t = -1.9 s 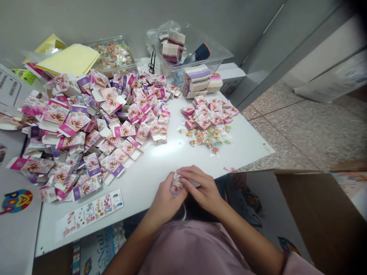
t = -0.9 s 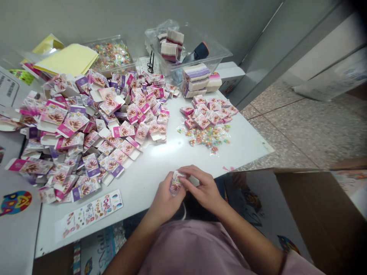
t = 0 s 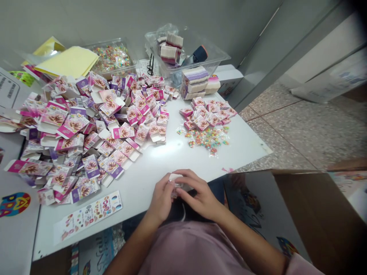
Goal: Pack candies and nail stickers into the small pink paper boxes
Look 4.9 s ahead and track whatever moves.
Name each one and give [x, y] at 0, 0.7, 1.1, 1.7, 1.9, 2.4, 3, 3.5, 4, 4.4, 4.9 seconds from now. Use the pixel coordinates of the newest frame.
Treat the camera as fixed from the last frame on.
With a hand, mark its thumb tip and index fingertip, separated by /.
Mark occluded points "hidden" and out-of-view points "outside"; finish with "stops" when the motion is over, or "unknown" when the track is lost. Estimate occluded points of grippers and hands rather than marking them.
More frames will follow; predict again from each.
small pink paper box: [174, 186] [171, 188] [173, 191] [178, 186] [204, 140] [200, 125] stops
nail sticker sheet: [91, 214] [91, 214] [91, 214] [91, 214] [91, 214] [91, 214] [80, 223] [112, 205] [163, 185] [173, 181] [178, 189]
left hand: [174, 179]/[179, 182] [167, 178]/[174, 175] [160, 174]/[176, 176] [164, 176]/[171, 174] [164, 178]/[170, 176] [145, 207]/[149, 203] [112, 213]/[106, 197] [110, 213]/[104, 199] [161, 196]/[142, 177] [166, 168]/[171, 172] [180, 185]/[179, 185]
right hand: [179, 190]/[172, 183] [177, 188]/[170, 183] [173, 183]/[171, 183] [180, 179]/[176, 175] [208, 143]/[209, 138] [157, 178]/[156, 179] [112, 206]/[119, 205] [131, 189]/[136, 200] [184, 179]/[175, 176] [180, 204]/[169, 198] [176, 191]/[176, 188]

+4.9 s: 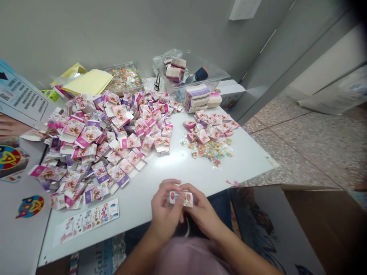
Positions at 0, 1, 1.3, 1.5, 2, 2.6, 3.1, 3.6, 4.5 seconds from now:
nail sticker sheet: [181, 199] [193, 190] [191, 161] [186, 152] [194, 161] [192, 185] [189, 181] [191, 186] [205, 180]
left hand: [183, 195]/[182, 195] [189, 197]/[185, 189] [184, 196]/[178, 184] [180, 196]/[174, 186] [177, 190]/[164, 175] [192, 197]/[203, 184] [188, 190]/[192, 182] [182, 192]/[186, 194] [116, 184]/[127, 175]
right hand: [179, 202]/[179, 198] [191, 198]/[186, 208] [185, 191]/[186, 204] [197, 180]/[198, 177] [212, 173]/[206, 165] [194, 208]/[191, 184] [196, 193]/[197, 174] [194, 189]/[190, 182] [211, 185]/[202, 186]

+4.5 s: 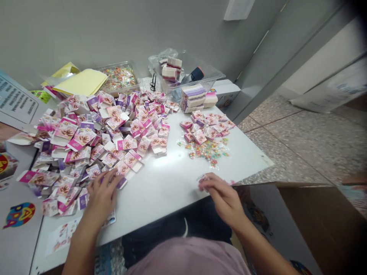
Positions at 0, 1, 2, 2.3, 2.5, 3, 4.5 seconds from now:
nail sticker sheet: [203, 182] [221, 167] [184, 189] [185, 190] [188, 191] [189, 194] hidden
small pink and purple paper box: [118, 180] [171, 198] [175, 199] [174, 199] [178, 203] [184, 200] [174, 198]
left hand: [112, 188]/[123, 178] [162, 186]/[173, 185] [192, 202]/[184, 194] [189, 204]/[180, 201] [193, 208]/[185, 202] [197, 208]/[188, 202] [171, 181]/[177, 181]
right hand: [208, 186]/[200, 188] [219, 167]/[217, 170] [188, 189]/[181, 185] [189, 195]/[173, 191] [186, 192]/[183, 180] [190, 192]/[186, 183] [181, 196]/[174, 190]

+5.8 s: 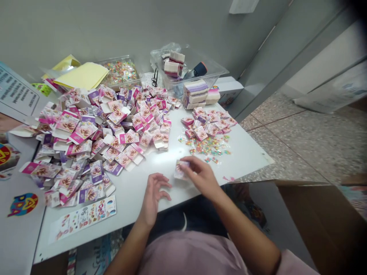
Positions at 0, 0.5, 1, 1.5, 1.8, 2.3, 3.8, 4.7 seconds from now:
small pink and purple paper box: [181, 170] [206, 141] stops
nail sticker sheet: [85, 218] [85, 218] [79, 225] [91, 225] [103, 218] [160, 192] [191, 186] [225, 157]
left hand: [152, 178]/[162, 178] [125, 212]/[134, 209] [109, 219]/[107, 206] [118, 218]/[109, 204] [122, 216]/[113, 202] [125, 216]/[120, 198] [189, 180]/[186, 183] [152, 141]/[166, 137]
right hand: [181, 167]/[179, 162] [174, 166]/[173, 168] [102, 217]/[110, 200] [118, 212]/[114, 200] [131, 202]/[127, 193] [185, 174]/[180, 170] [192, 190]/[185, 183] [216, 161]/[215, 160]

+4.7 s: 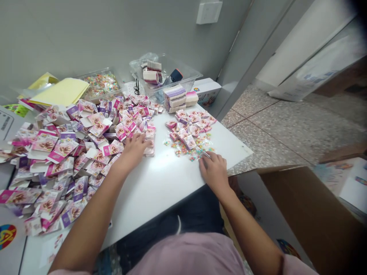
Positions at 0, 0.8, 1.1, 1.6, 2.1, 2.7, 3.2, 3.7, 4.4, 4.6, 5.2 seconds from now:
nail sticker sheet: [205, 156] [184, 177] [173, 183] [169, 183] [164, 192] hidden hidden hidden hidden hidden hidden
small pink paper box: [148, 147] [170, 188] [166, 191] [165, 192] [163, 197] [162, 202] [160, 197] [157, 210] [164, 201] [160, 205] [164, 211]
small wrapped candy: [201, 157] [179, 175] hidden hidden hidden hidden hidden hidden hidden hidden hidden
left hand: [137, 150]/[151, 144] [182, 190]/[176, 185] [180, 196]/[175, 190] [176, 196]/[176, 190] [173, 195]/[174, 195] [174, 197]/[175, 202] [169, 200]/[170, 198] [169, 206]/[171, 200] [162, 204]/[172, 210] [163, 201]/[171, 205] [150, 186]/[171, 189]
right hand: [200, 160]/[200, 159] [182, 171]/[179, 172] [172, 183]/[165, 184] [170, 188]/[162, 175] [167, 193]/[162, 195] [164, 197]/[159, 207] [163, 200]/[155, 197] [166, 202]/[157, 199] [167, 208]/[161, 206] [165, 207]/[158, 202] [164, 201]/[163, 202]

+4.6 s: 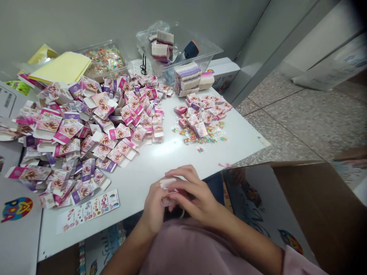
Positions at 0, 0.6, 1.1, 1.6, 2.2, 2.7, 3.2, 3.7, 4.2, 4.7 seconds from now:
small pink paper box: [168, 191] [171, 197] [168, 201] [168, 194] [168, 193] [170, 193] [165, 187] [160, 187] [202, 115] [197, 117]
left hand: [171, 188]/[179, 192] [159, 173]/[179, 176] [169, 183]/[174, 181] [168, 176]/[172, 178] [167, 173]/[174, 185] [172, 179]/[175, 186] [157, 170]/[166, 181] [153, 169]/[166, 181] [154, 169]/[165, 176] [161, 172]/[170, 179]
right hand: [174, 194]/[167, 189] [173, 188]/[171, 188] [168, 199]/[168, 195] [166, 187]/[168, 190] [171, 188]/[175, 190] [172, 197]/[167, 199] [166, 189]/[159, 183] [164, 195]/[153, 188] [210, 116]/[211, 110] [189, 126]/[192, 116]

